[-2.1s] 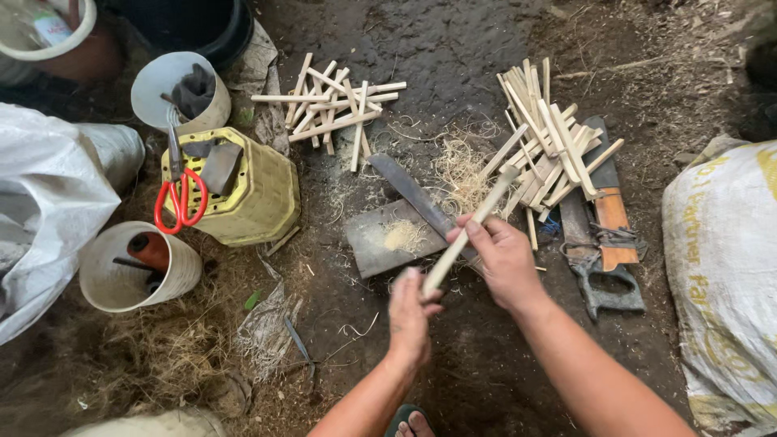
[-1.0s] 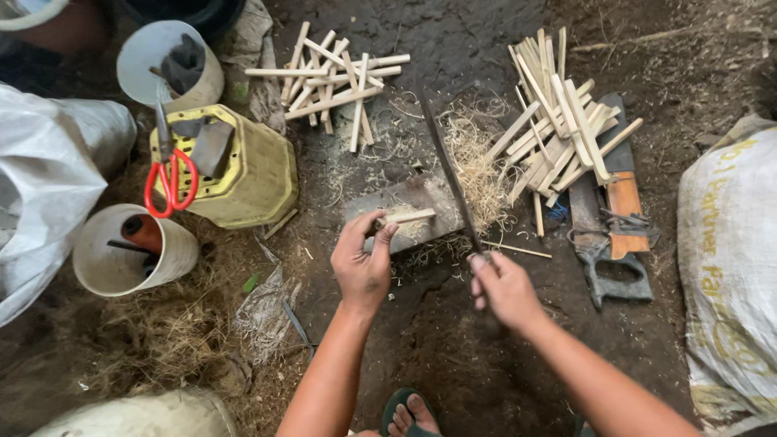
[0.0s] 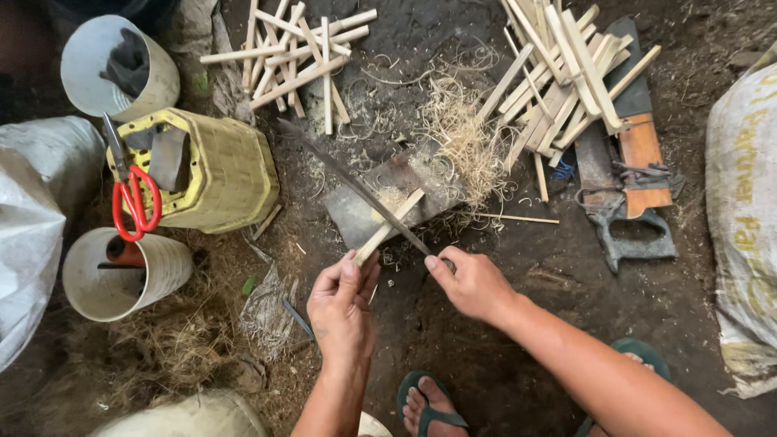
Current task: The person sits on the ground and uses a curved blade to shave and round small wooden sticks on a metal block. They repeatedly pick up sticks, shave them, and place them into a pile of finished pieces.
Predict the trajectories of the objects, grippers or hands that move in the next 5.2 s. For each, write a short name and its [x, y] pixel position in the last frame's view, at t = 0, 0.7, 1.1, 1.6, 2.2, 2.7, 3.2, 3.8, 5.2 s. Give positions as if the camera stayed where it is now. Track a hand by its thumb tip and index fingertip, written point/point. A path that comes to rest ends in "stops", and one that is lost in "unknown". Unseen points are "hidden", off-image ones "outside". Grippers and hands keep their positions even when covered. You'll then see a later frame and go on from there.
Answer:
machete with wooden handle: [379, 209] [420, 209] [428, 216] [437, 215] [424, 221] [420, 220] [408, 226] [360, 247] [371, 243]
pale wooden stick: [386, 229] [388, 241] [387, 237] [385, 233] [389, 234] [391, 225] [395, 234] [402, 230] [400, 223]
left hand: [349, 267]/[358, 258] [348, 273]/[358, 265] [349, 271]/[359, 261] [346, 267]/[357, 257] [362, 272]/[361, 258] [363, 266]/[362, 255] [362, 267]/[363, 256] [375, 275]/[372, 262] [372, 274]/[368, 262]
right hand: [429, 268]/[439, 275] [448, 253]/[461, 273] [446, 260]/[457, 272] [445, 257]/[457, 274] [449, 259]/[465, 276] [455, 264]/[469, 273] [461, 269]/[479, 280] [446, 293]/[457, 297] [453, 292]/[463, 296]

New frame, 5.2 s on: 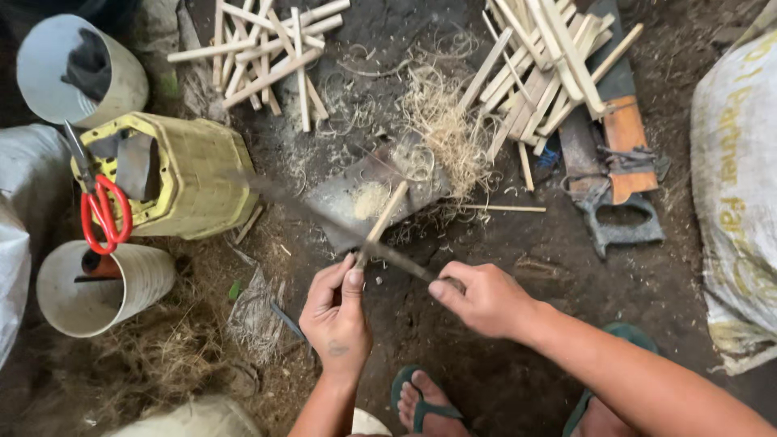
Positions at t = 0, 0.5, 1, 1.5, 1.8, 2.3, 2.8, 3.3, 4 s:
machete with wooden handle: [358, 240] [340, 247] [414, 201] [380, 255] [425, 212] [424, 199] [322, 245] [402, 243] [358, 244]
right hand: [443, 286]/[454, 289] [434, 299]/[443, 295] [449, 250]/[459, 259] [428, 284]/[437, 286] [443, 244]/[454, 258] [461, 239]/[475, 251] [426, 301]/[434, 303] [438, 272]/[451, 283] [444, 279]/[453, 284]

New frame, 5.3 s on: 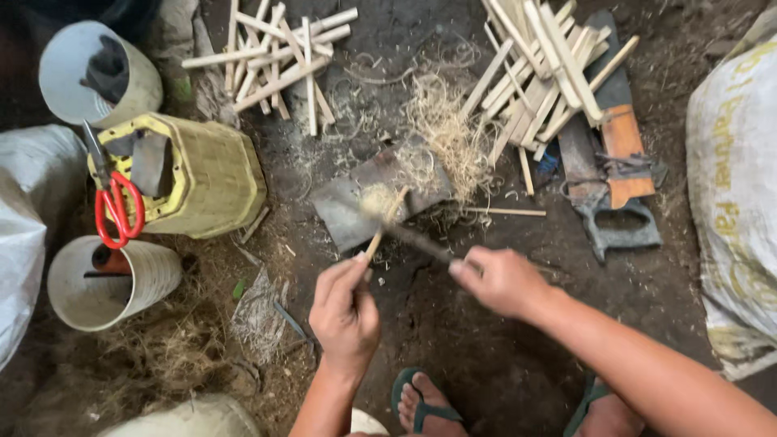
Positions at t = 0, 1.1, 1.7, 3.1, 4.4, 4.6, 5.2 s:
machete with wooden handle: [404, 234] [417, 210] [393, 264] [443, 212] [410, 232] [420, 200] [373, 261]
pale wooden stick: [384, 227] [366, 231] [388, 220] [382, 219] [365, 230] [362, 233] [376, 218]
left hand: [359, 273]/[358, 259] [344, 269]/[340, 265] [359, 258]/[352, 262] [354, 254]/[350, 259] [328, 252]/[327, 265] [327, 255]/[318, 250] [351, 262]/[342, 248]
right hand: [458, 265]/[473, 270] [453, 249]/[473, 264] [426, 297]/[435, 309] [467, 244]/[481, 261] [442, 260]/[456, 276] [460, 244]/[479, 260] [424, 302]/[432, 309]

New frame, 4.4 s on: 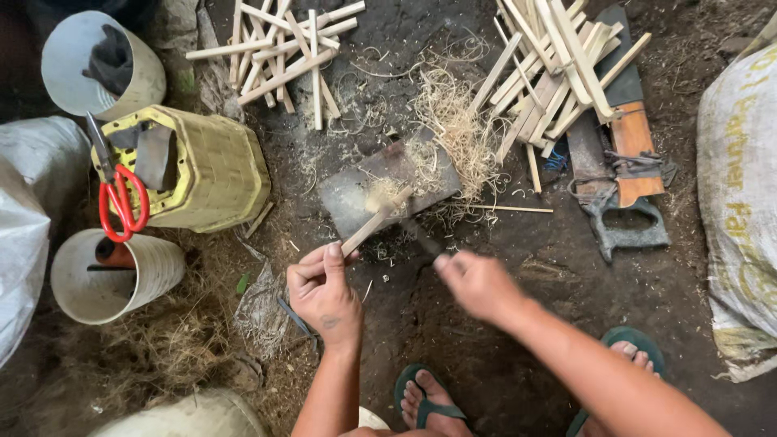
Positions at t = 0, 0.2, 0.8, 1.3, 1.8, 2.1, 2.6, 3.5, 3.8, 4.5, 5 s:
machete with wooden handle: [413, 231] [422, 199] [376, 259] [382, 233] [386, 220] [438, 186] [408, 202] [408, 202] [408, 202] [408, 202] [438, 190]
pale wooden stick: [369, 227] [365, 230] [380, 215] [374, 218] [371, 217] [334, 245] [340, 266] [342, 239] [368, 263] [371, 261] [352, 225]
left hand: [332, 248]/[329, 262] [330, 251]/[320, 247] [354, 259]/[345, 244] [345, 260]/[340, 249] [341, 255]/[336, 242] [257, 273]/[260, 259] [261, 260]/[272, 262] [345, 251]/[359, 241] [338, 246]/[353, 234] [315, 238]/[310, 222] [333, 232]/[322, 226]
right hand: [443, 260]/[456, 276] [461, 244]/[478, 261] [425, 301]/[433, 309] [434, 279]/[439, 283] [442, 271]/[451, 281] [471, 244]/[489, 248] [405, 271]/[412, 285] [396, 276]/[389, 290] [416, 304]/[405, 297] [447, 278]/[429, 271] [474, 255]/[483, 241]

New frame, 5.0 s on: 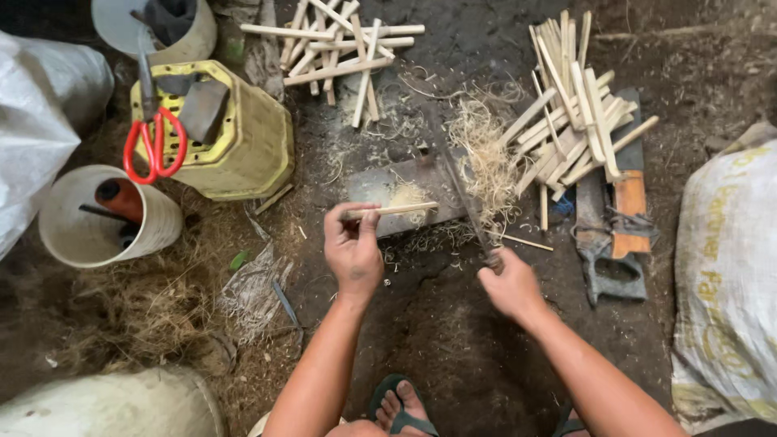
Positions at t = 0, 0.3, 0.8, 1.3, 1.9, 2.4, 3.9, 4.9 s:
machete with wooden handle: [465, 200] [409, 226] [399, 218] [444, 203] [421, 235] [438, 216] [454, 196] [454, 196]
pale wooden stick: [391, 211] [396, 225] [397, 225] [395, 229] [398, 230] [385, 231] [392, 237] [331, 89]
left hand: [372, 214]/[362, 206] [387, 237]/[375, 229] [387, 238]/[375, 232] [386, 242]/[374, 236] [391, 248]/[379, 242] [374, 242]/[366, 231] [396, 241]/[398, 234] [354, 126]/[362, 125]
right hand: [480, 269]/[487, 259] [439, 275]/[440, 297] [446, 269]/[452, 285] [462, 250]/[468, 272] [452, 274]/[458, 291] [468, 260]/[481, 272] [427, 291]/[420, 292] [460, 287]/[453, 284]

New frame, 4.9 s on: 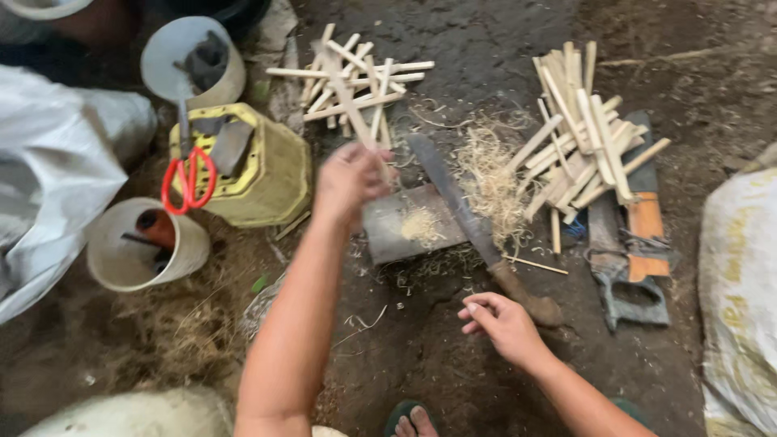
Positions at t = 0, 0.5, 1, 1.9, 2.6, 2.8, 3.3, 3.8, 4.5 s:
machete with wooden handle: [470, 225] [470, 225] [470, 225] [470, 225] [458, 230] [455, 229] [481, 229] [444, 223] [415, 255]
pale wooden stick: [354, 115] [293, 84] stops
pale wooden stick: [534, 142] [534, 142] [545, 159] [447, 271] [420, 224] [417, 219] [432, 208] [432, 220] [442, 221]
left hand: [374, 150]/[382, 150] [440, 299]/[439, 288] [436, 286]/[432, 276] [422, 217]/[428, 211] [421, 222]/[414, 211] [426, 218]/[417, 202] [431, 206]/[426, 198] [423, 225]/[417, 222] [417, 236]/[412, 243]
right hand: [473, 309]/[465, 305] [551, 189]/[551, 184] [554, 153]/[549, 159] [468, 312]/[462, 299] [477, 302]/[506, 265] [479, 298]/[495, 269] [473, 304]/[473, 294] [458, 294]/[459, 298] [459, 278]/[453, 289]

